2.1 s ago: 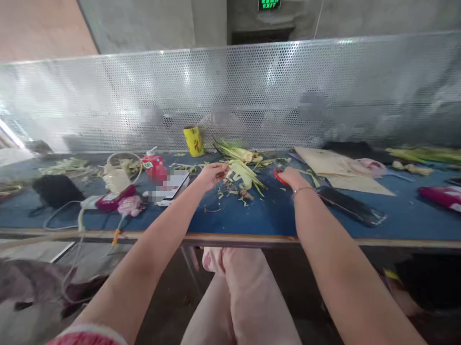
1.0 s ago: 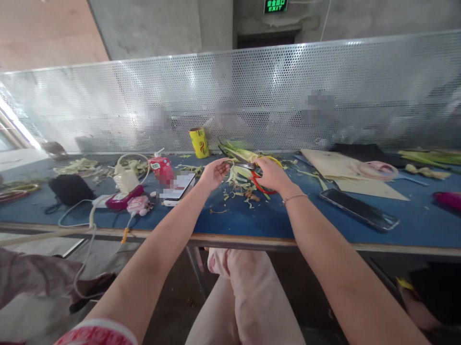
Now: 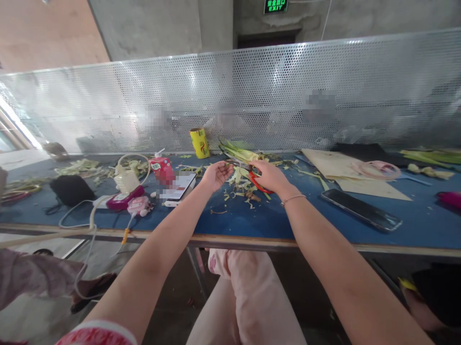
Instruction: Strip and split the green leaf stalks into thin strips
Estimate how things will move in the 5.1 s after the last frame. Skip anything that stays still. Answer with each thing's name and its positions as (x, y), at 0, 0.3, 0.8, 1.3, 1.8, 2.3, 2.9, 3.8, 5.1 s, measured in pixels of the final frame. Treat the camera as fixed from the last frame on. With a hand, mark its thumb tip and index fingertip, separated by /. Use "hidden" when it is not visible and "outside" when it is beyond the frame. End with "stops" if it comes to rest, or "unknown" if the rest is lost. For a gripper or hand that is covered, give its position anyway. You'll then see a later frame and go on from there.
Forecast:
small thin leaf strip: (233, 165) (233, 165) (232, 164) (233, 166) (231, 166) (229, 167) (229, 167) (227, 174) (227, 172)

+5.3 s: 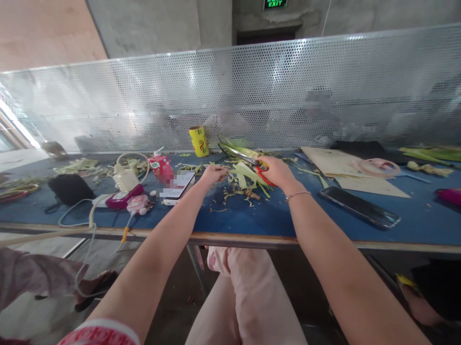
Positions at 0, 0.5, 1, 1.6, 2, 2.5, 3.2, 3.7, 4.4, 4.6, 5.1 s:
red and yellow scissors: (258, 168) (268, 158) (272, 158) (278, 152) (281, 181) (294, 180) stops
left hand: (226, 170)/(226, 169) (210, 162)/(211, 152) (232, 181)/(233, 182) (223, 166)/(221, 166) (221, 165)/(220, 161) (228, 178)/(237, 169) (228, 178)/(238, 173) (240, 175)/(236, 176) (234, 173)/(229, 176) (226, 162)/(224, 168) (228, 172)/(230, 168)
right hand: (257, 170)/(254, 160) (266, 161)/(266, 156) (267, 161)/(267, 156) (272, 156)/(275, 151) (278, 178)/(280, 175) (246, 171)/(242, 163) (244, 169)/(241, 172) (241, 171)/(239, 174) (261, 160)/(259, 164) (257, 162)/(252, 160) (247, 177)/(246, 171)

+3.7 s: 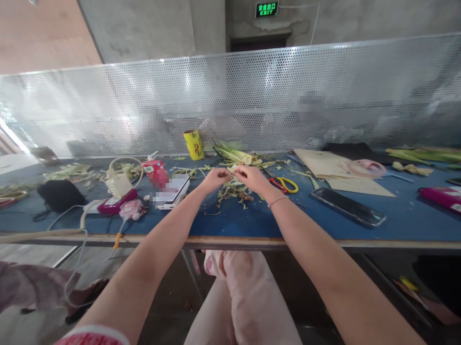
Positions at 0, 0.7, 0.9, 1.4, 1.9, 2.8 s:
left hand: (234, 178)/(231, 179) (228, 176)/(224, 179) (221, 166)/(219, 172) (223, 176)/(224, 172) (220, 164)/(217, 166) (238, 183)/(232, 184)
right hand: (235, 175)/(233, 177) (255, 163)/(253, 168) (251, 166)/(246, 164) (241, 181)/(241, 174) (242, 170)/(242, 174) (260, 152)/(257, 163)

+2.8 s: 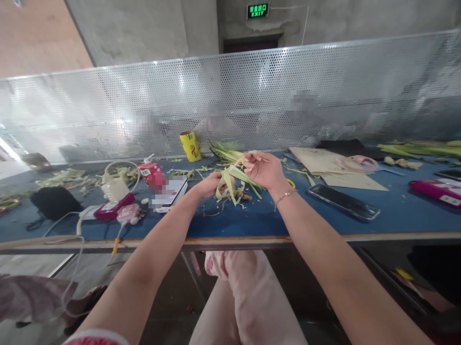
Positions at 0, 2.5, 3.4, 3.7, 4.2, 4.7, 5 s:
pale green split leaf: (235, 175) (211, 180) (221, 186) (224, 186) (221, 176) (215, 180) (214, 181)
left hand: (236, 183)/(230, 184) (225, 178)/(227, 178) (227, 176)/(225, 177) (227, 174)/(225, 174) (211, 155)/(221, 166) (210, 162)/(217, 168) (210, 164)/(219, 165)
right hand: (256, 151)/(254, 163) (222, 172)/(211, 170) (220, 174)/(212, 176) (216, 178)/(212, 181) (221, 193)/(216, 183) (222, 188)/(211, 175) (214, 192)/(211, 176)

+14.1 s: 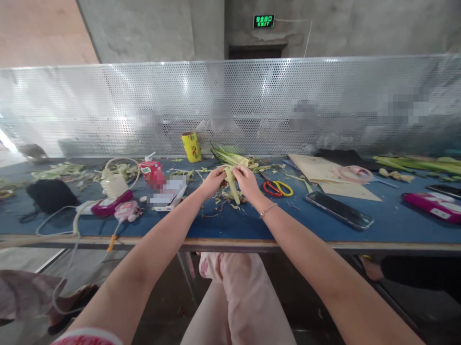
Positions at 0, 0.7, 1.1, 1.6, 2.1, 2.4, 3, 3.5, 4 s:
left hand: (233, 171)/(231, 175) (228, 169)/(225, 171) (227, 168)/(224, 172) (226, 167)/(224, 170) (225, 165)/(225, 167) (227, 167)/(226, 169) (225, 167)/(222, 169) (226, 171)/(226, 170) (222, 170)/(224, 171)

